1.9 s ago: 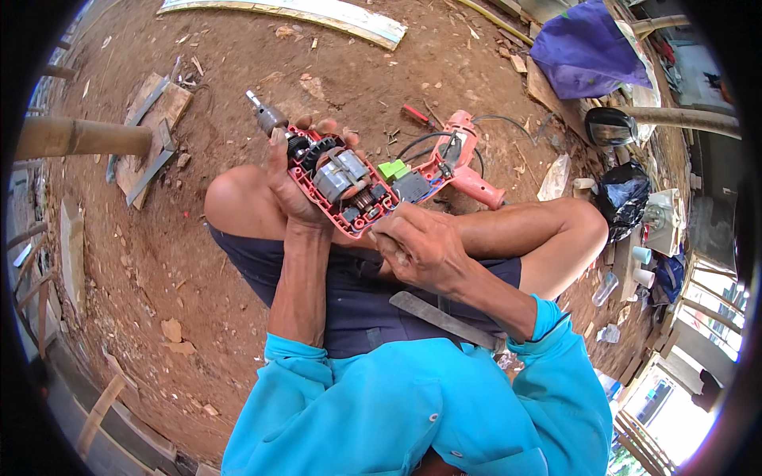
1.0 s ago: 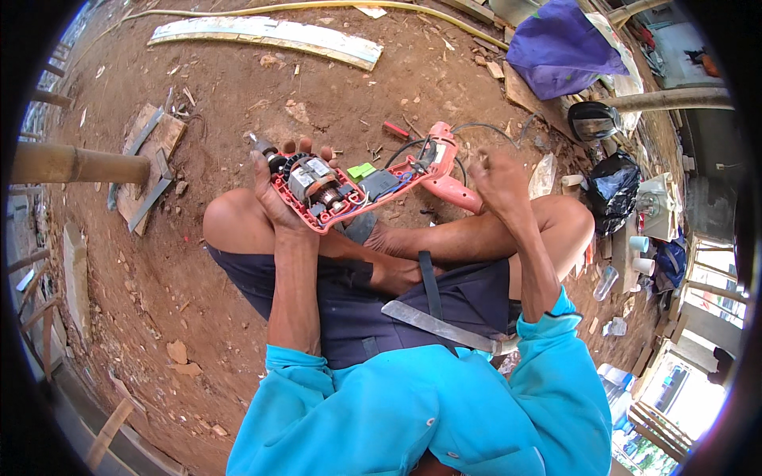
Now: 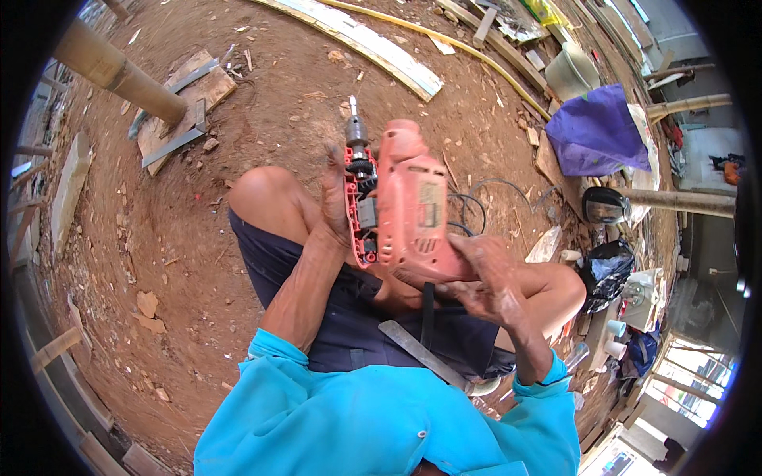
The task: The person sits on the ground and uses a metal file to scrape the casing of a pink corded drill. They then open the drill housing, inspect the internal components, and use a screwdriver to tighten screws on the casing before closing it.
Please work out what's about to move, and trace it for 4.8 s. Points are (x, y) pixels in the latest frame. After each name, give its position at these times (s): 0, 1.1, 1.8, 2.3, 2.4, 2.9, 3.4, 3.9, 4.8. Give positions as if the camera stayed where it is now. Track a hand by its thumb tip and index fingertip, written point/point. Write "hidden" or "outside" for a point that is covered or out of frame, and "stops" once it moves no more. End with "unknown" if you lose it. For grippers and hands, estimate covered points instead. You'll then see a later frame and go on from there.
pink corded drill: (363, 205) (377, 216) (383, 212) (376, 199) (373, 197) (371, 191) (351, 185) (347, 188) (342, 184)
pink drill casing half: (414, 208) (386, 218) (387, 215) (386, 191) (382, 190) (380, 184) (360, 176) (356, 178) (353, 172)
left hand: (322, 142)/(386, 143) (362, 152)/(394, 162) (378, 162)/(392, 171) (351, 150)/(376, 158) (352, 150)/(374, 157) (338, 146)/(368, 152) (317, 148)/(349, 149) (312, 151)/(342, 157) (301, 147)/(325, 148)
right hand: (467, 300)/(481, 239) (431, 276)/(424, 233) (399, 158)/(410, 134) (403, 203)/(415, 175) (398, 205)/(410, 177) (392, 225)/(404, 197) (402, 222)/(410, 192) (396, 224)/(394, 196) (408, 229)/(413, 188)

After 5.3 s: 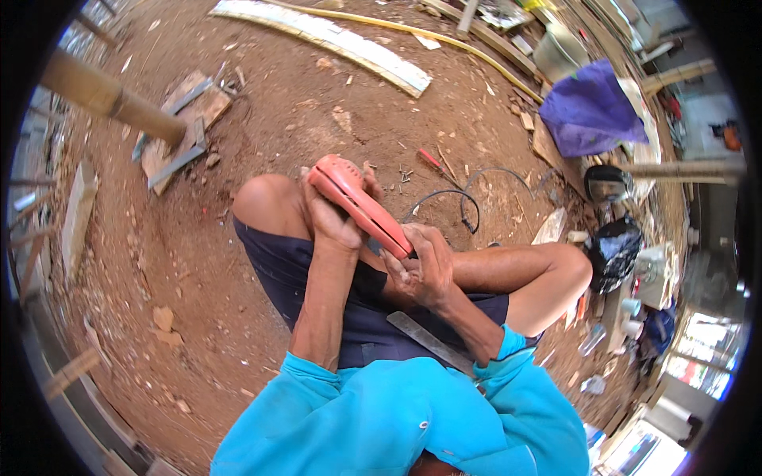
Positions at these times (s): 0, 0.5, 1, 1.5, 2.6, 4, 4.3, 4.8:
pink corded drill: (342, 195) (355, 197) (351, 208) (367, 218) (391, 260) (345, 239) (361, 286) (368, 302)
pink drill casing half: (350, 187) (365, 188) (362, 199) (380, 211) (401, 260) (348, 240) (365, 293) (367, 311)
left hand: (299, 174)/(338, 162) (323, 173)/(358, 173) (323, 179)/(357, 185) (339, 185)/(383, 176) (383, 209)/(415, 220) (309, 222)/(346, 197) (336, 276)/(362, 226) (365, 305)/(345, 268)
right hand: (384, 252)/(401, 230) (383, 245)/(393, 224) (400, 237)/(406, 211) (424, 158)/(437, 130) (409, 233)/(409, 206) (448, 245)/(458, 217) (402, 320)/(419, 281) (398, 342)/(411, 295)

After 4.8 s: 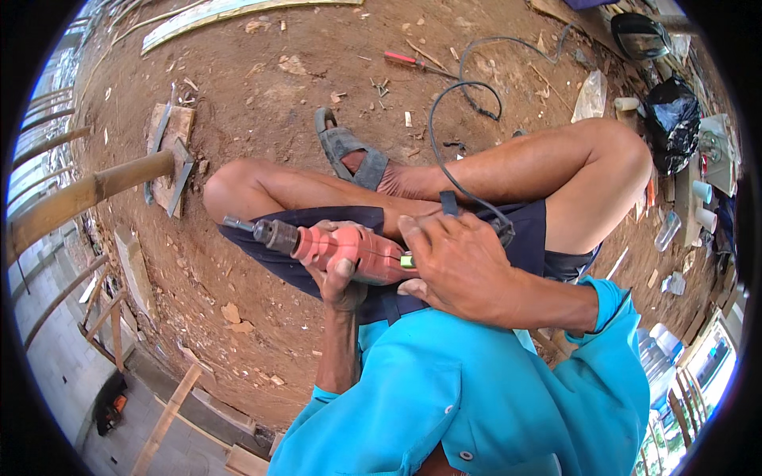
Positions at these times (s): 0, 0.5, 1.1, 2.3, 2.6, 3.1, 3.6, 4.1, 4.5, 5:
pink corded drill: (357, 253) (348, 218) (357, 155) (343, 148) (344, 145) (345, 151) (358, 150) (358, 151) (359, 150) (365, 152)
pink drill casing half: (360, 264) (352, 223) (363, 158) (351, 150) (350, 147) (350, 153) (363, 152) (363, 153) (364, 153) (371, 155)
red-handled screwdriver: (407, 62) (407, 62) (407, 62) (407, 62) (407, 62) (417, 68) (427, 26) (319, 59) (312, 67) (325, 66)
left hand: (347, 261)/(331, 221) (364, 229)/(345, 195) (357, 141)/(354, 118) (354, 140)/(329, 112) (345, 137)/(334, 110) (334, 137)/(342, 113) (352, 137)/(351, 111) (350, 135)/(349, 109) (352, 135)/(352, 108) (358, 135)/(352, 109)
right hand: (406, 289)/(407, 231) (380, 255)/(375, 221) (397, 83)/(394, 79) (336, 115)/(332, 109) (381, 51)/(385, 44) (425, 69)/(420, 47) (423, 23)/(399, 5) (339, 58)/(313, 36) (330, 64)/(308, 49) (343, 65)/(309, 30)

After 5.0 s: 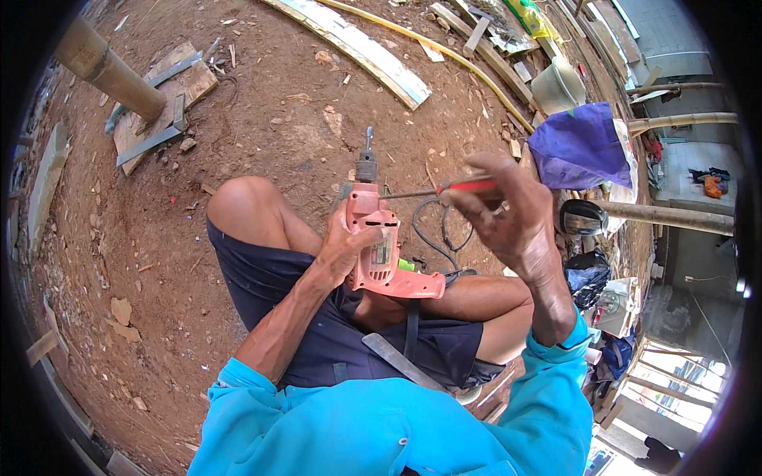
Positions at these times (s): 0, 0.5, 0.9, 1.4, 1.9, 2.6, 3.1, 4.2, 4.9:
red-handled screwdriver: (450, 189) (447, 220) (412, 210) (397, 223) (449, 285) (525, 228) (564, 243) (535, 258) (528, 251)
right hand: (456, 195)/(464, 162) (437, 216)/(426, 173) (443, 208)/(448, 185) (442, 214)/(444, 183) (431, 205)/(428, 168) (440, 212)/(439, 189) (443, 217)/(449, 200) (445, 231)/(453, 215) (444, 237)/(453, 227)

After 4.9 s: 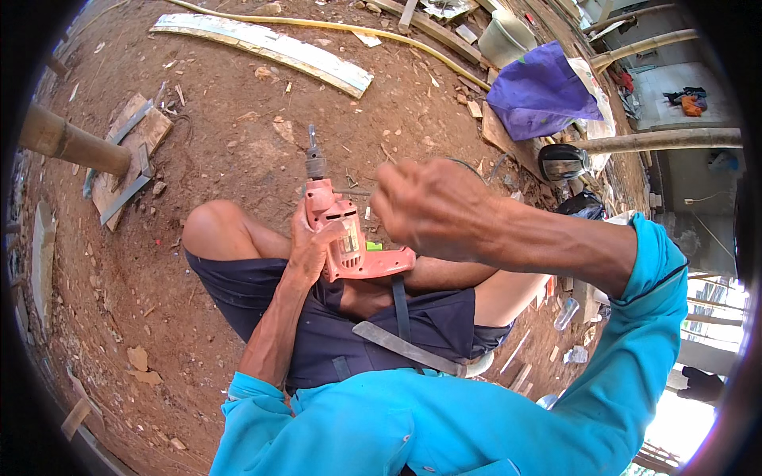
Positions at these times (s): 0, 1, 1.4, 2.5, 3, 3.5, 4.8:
pink corded drill: (339, 233) (335, 234) (331, 225) (276, 221) (219, 287) (207, 298) (181, 300)
pink drill casing half: (344, 237) (340, 237) (335, 225) (276, 206) (220, 281) (207, 294) (181, 300)
red-handled screwdriver: (362, 193) (356, 191) (394, 114) (357, 273) (296, 336) (402, 190) (393, 198)
left hand: (345, 222)/(328, 185) (342, 220)/(325, 186) (327, 203)/(323, 188) (240, 191)/(250, 178) (195, 341)/(227, 262) (218, 333)/(225, 278) (191, 367)/(212, 284)
right hand: (393, 210)/(400, 199) (390, 202)/(392, 186) (432, 151)/(426, 135) (368, 244)/(377, 235) (298, 317)/(308, 317) (379, 210)/(396, 217) (212, 328)/(194, 238)

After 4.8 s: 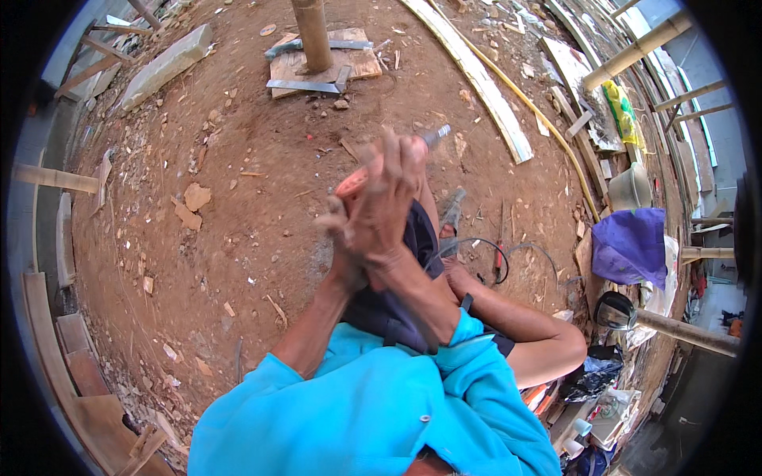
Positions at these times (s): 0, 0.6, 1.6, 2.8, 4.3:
pink corded drill: (371, 174) (384, 212) (435, 222) (477, 224) (472, 258)
pink drill casing half: (371, 174) (393, 206) (444, 220) (483, 222) (468, 254)
left hand: (317, 221)/(378, 191) (343, 195)/(413, 178) (440, 222)/(433, 206) (473, 239)/(487, 209) (465, 265)/(455, 244)
right hand: (411, 200)/(421, 150) (416, 161)/(405, 151) (437, 286)/(454, 264) (478, 257)/(506, 235) (464, 259)/(468, 247)

